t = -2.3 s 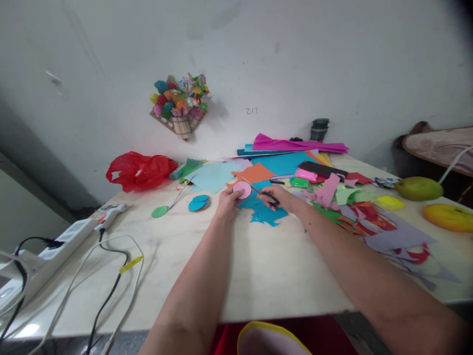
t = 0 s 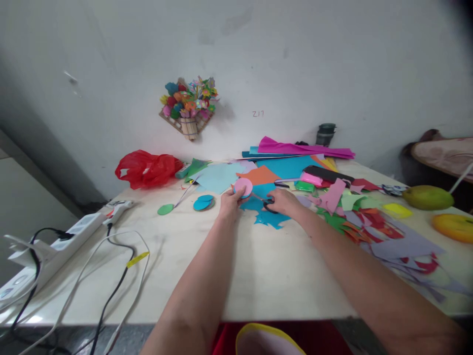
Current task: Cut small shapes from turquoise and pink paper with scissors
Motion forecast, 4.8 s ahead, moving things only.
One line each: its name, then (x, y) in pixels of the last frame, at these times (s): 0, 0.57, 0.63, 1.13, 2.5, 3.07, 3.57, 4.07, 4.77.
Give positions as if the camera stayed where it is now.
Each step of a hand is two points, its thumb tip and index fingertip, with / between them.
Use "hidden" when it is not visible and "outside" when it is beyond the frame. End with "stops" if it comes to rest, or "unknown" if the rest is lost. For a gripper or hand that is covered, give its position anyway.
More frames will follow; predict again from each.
pink paper circle: (243, 187) (255, 191) (255, 191) (260, 188) hidden (260, 194) (264, 187) (256, 189) (257, 192)
turquoise paper sheet with scalloped cut edge: (262, 205) (262, 205) (262, 205) (262, 205) (260, 203) (246, 185) (230, 180) (243, 179) (250, 189)
turquoise paper circle: hidden (245, 193) (245, 192) (246, 187) (211, 200) stops
left hand: (247, 185)/(245, 188) (258, 191)/(253, 199) (258, 191)/(253, 199) (248, 184)/(243, 195) (250, 195)/(247, 198) (239, 182)/(234, 187) (218, 177)/(218, 180) (217, 179)/(228, 178) (250, 189)/(249, 187)
right hand: (265, 207)/(268, 201) (254, 190)/(262, 197) (254, 189)/(263, 197) (261, 185)/(266, 195) unknown

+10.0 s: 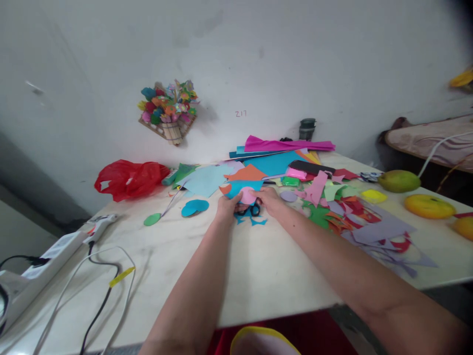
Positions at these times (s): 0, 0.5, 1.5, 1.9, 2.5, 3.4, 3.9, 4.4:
pink paper circle: (248, 195) (248, 195) (249, 195) (249, 195) (248, 196) (247, 192) (246, 192) (235, 189)
turquoise paper sheet with scalloped cut edge: (242, 187) (243, 187) (243, 188) (243, 188) (243, 188) (242, 186) (241, 185) (230, 186)
left hand: (246, 192)/(242, 196) (247, 192)/(242, 198) (245, 192)/(243, 198) (246, 192)/(242, 199) (246, 191)/(243, 199) (244, 190)/(243, 191) (247, 188)/(244, 193) (235, 187)/(233, 193)
right hand: (245, 192)/(258, 195) (246, 192)/(258, 196) (245, 190)/(257, 195) (245, 190)/(258, 195) (245, 189)/(258, 196) (246, 186)/(255, 194) (245, 187)/(255, 195) (242, 193)/(247, 196)

